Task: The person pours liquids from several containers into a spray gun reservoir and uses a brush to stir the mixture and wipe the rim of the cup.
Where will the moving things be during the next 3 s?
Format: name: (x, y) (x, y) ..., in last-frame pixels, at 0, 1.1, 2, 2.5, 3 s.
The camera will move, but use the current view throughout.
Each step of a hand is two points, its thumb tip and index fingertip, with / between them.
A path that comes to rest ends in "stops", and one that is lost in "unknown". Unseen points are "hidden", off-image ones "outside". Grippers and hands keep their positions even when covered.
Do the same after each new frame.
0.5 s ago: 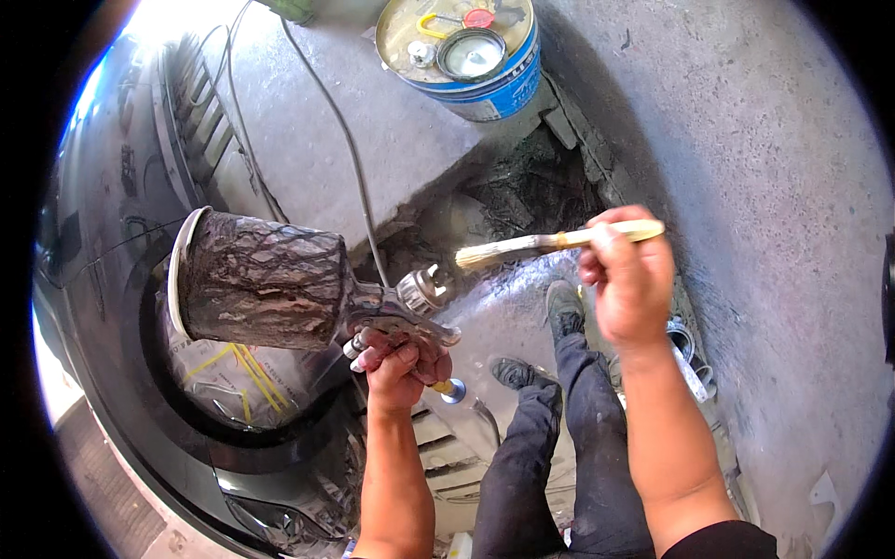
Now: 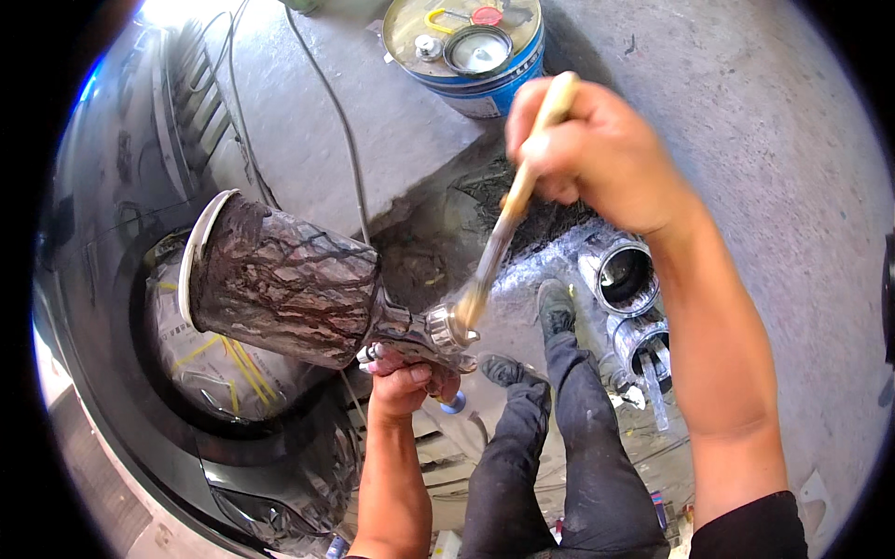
paint spray gun with cup: (329, 300) (358, 293) (455, 293) (547, 394) (572, 371)
small wooden-handled paintbrush: (515, 203) (551, 321) (554, 433) (561, 451) (565, 457)
left hand: (415, 379)/(436, 325) (428, 347)/(428, 343) (471, 348)/(456, 333) (519, 415)/(520, 408) (533, 422)/(533, 416)
right hand: (519, 149)/(512, 156) (588, 323)/(586, 318) (572, 431)/(569, 429) (585, 451)/(581, 449) (584, 456)/(582, 455)

